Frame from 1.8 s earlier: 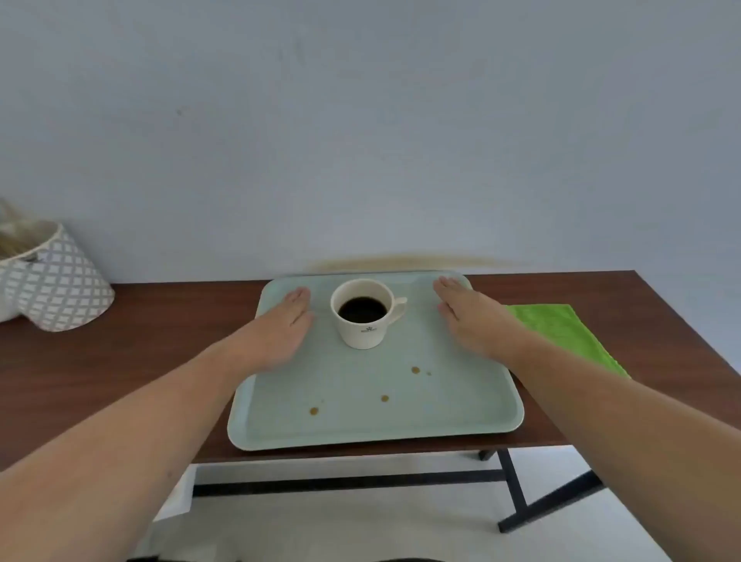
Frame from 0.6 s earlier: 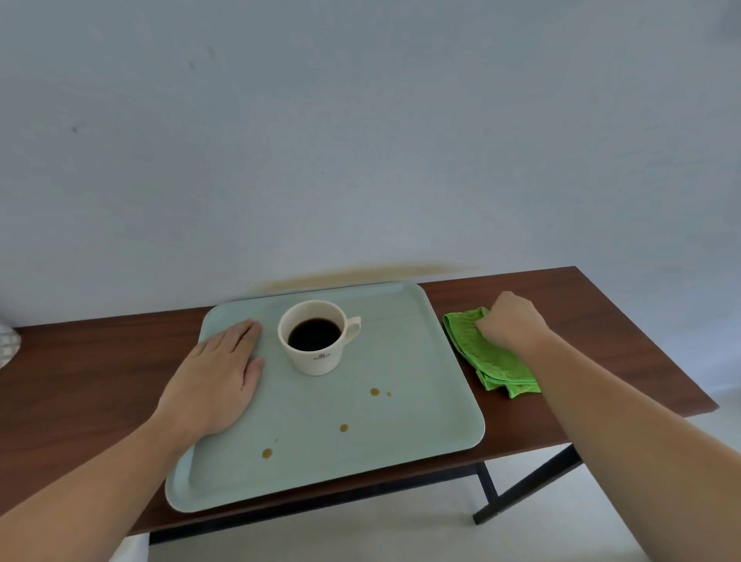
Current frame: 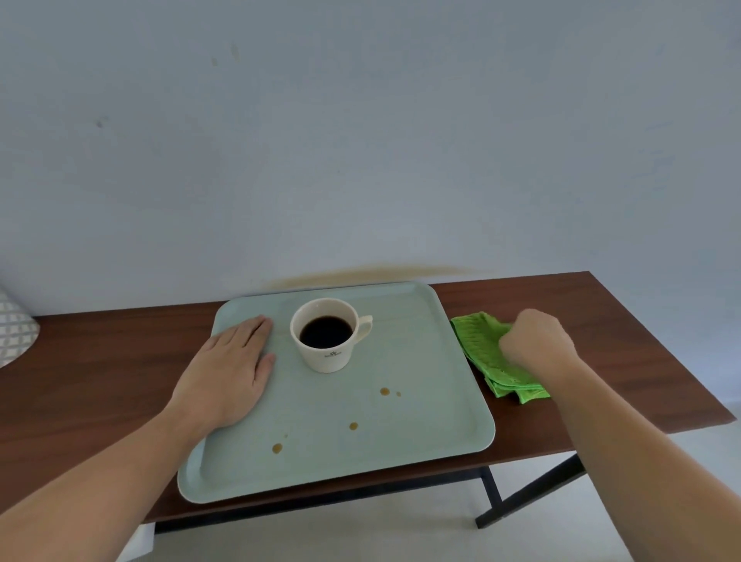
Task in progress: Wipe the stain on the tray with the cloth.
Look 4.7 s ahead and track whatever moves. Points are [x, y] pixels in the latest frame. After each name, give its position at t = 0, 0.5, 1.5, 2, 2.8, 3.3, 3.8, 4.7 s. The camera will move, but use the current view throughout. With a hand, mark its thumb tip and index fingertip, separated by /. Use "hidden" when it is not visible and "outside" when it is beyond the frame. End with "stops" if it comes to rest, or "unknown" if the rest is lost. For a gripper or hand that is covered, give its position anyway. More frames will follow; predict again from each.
cream coffee cup: [325, 335] [325, 335] [325, 335] [325, 335] [325, 335] [335, 329] [360, 318] [369, 315]
green cloth: [498, 356] [436, 373] [276, 414] [398, 302] [275, 378] [314, 381] [376, 375] [300, 335]
left hand: [270, 352]/[266, 320] [270, 353]/[265, 321] [249, 346]/[266, 320] [248, 353]/[269, 321] [250, 351]/[264, 320] [238, 354]/[262, 321] [242, 355]/[263, 322] [245, 356]/[268, 322]
right hand: [519, 345]/[516, 347] [445, 326]/[429, 328] [273, 467]/[257, 428] [385, 327]/[380, 301] [257, 423]/[253, 380] [299, 427]/[294, 385] [364, 407]/[356, 365] [281, 378]/[276, 339]

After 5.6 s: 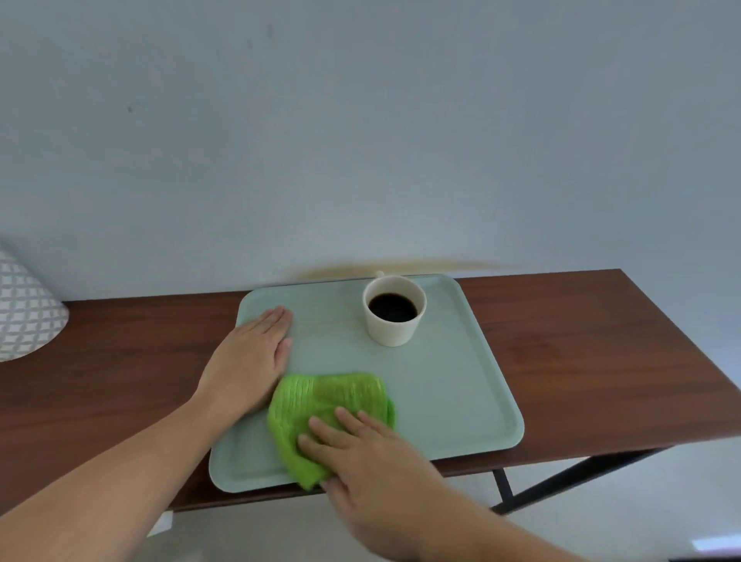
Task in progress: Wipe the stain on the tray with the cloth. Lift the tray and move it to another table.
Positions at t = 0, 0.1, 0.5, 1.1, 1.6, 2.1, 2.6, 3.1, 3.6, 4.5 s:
cream coffee cup: [394, 309] [394, 309] [394, 309] [394, 309] [394, 309] [393, 308] [370, 323] [369, 328] [367, 330] [364, 334]
green cloth: [326, 419] [376, 404] [492, 343] [513, 338] [539, 356] stops
left hand: [287, 339]/[286, 314] [289, 338]/[287, 312] [290, 339]/[287, 311] [291, 339]/[287, 311] [290, 339]/[287, 314] [303, 365]/[288, 322] [295, 359]/[290, 323] [295, 360]/[289, 322] stops
right hand: [327, 474]/[302, 424] [384, 454]/[350, 410] [518, 317]/[497, 311] [542, 339]/[537, 326] [548, 369]/[590, 342] [367, 340]/[410, 287] [341, 350]/[391, 308] [339, 355]/[391, 312] [344, 362]/[379, 316] [382, 383]/[388, 305]

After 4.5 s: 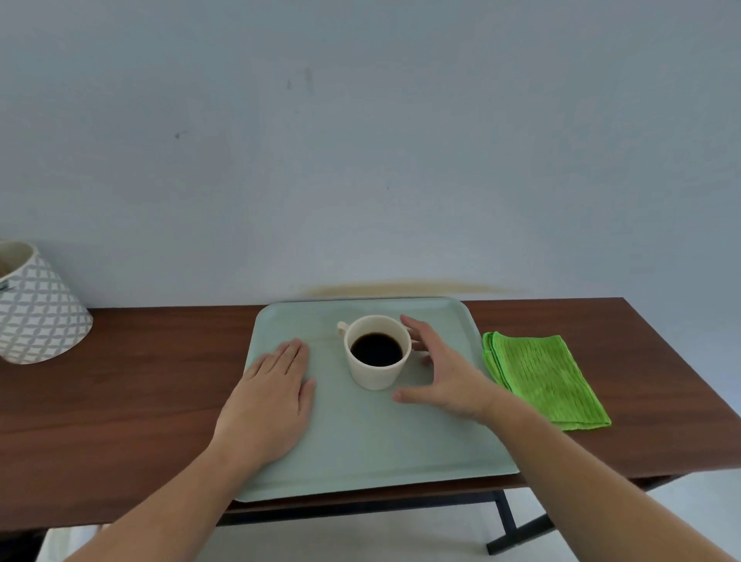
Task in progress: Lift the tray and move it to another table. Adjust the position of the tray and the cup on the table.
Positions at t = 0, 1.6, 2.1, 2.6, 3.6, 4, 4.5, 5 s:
pale green tray: [369, 393] [374, 491] hidden hidden outside outside outside outside
cream coffee cup: [376, 351] [403, 442] hidden hidden outside outside outside outside
left hand: [311, 379]/[304, 342] [284, 477]/[288, 416] unknown
right hand: [393, 399]/[399, 324] [511, 502]/[559, 499] unknown

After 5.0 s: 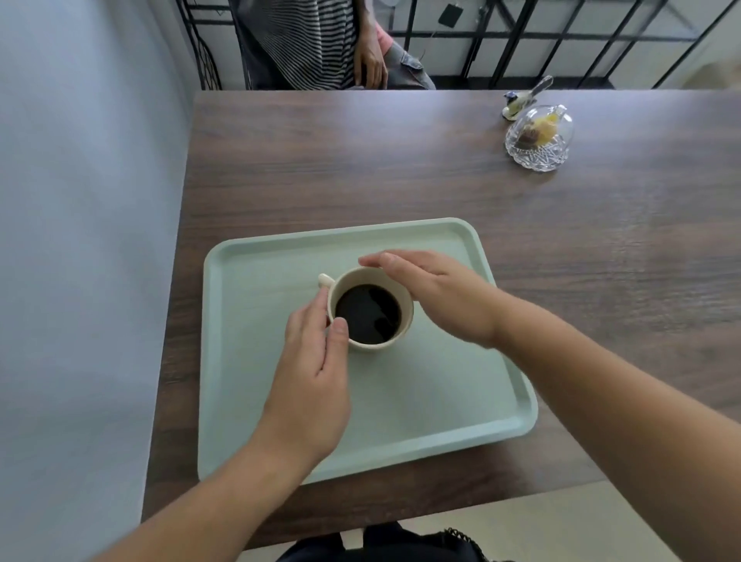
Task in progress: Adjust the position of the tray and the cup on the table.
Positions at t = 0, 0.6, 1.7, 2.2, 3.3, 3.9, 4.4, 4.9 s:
small bird figurine: [519, 104] [519, 104] [519, 104] [519, 104] [518, 105] [297, 119] [224, 125] [223, 128]
glass dish with yellow and brown ornament: [538, 139] [538, 139] [538, 139] [538, 139] [538, 133] [473, 145] [314, 116] [312, 121]
left hand: [342, 316]/[342, 277] [366, 259]/[399, 273] [233, 335]/[232, 287] [338, 184]/[332, 148] [523, 111]/[529, 98] [310, 125]/[303, 107] [235, 134]/[220, 111] [239, 140]/[208, 101]
right hand: [383, 254]/[361, 261] [366, 364]/[396, 302] [427, 354]/[460, 302] [522, 205]/[581, 194] [509, 144]/[570, 119] [454, 179]/[492, 117] [309, 152]/[326, 86] [317, 157]/[338, 66]

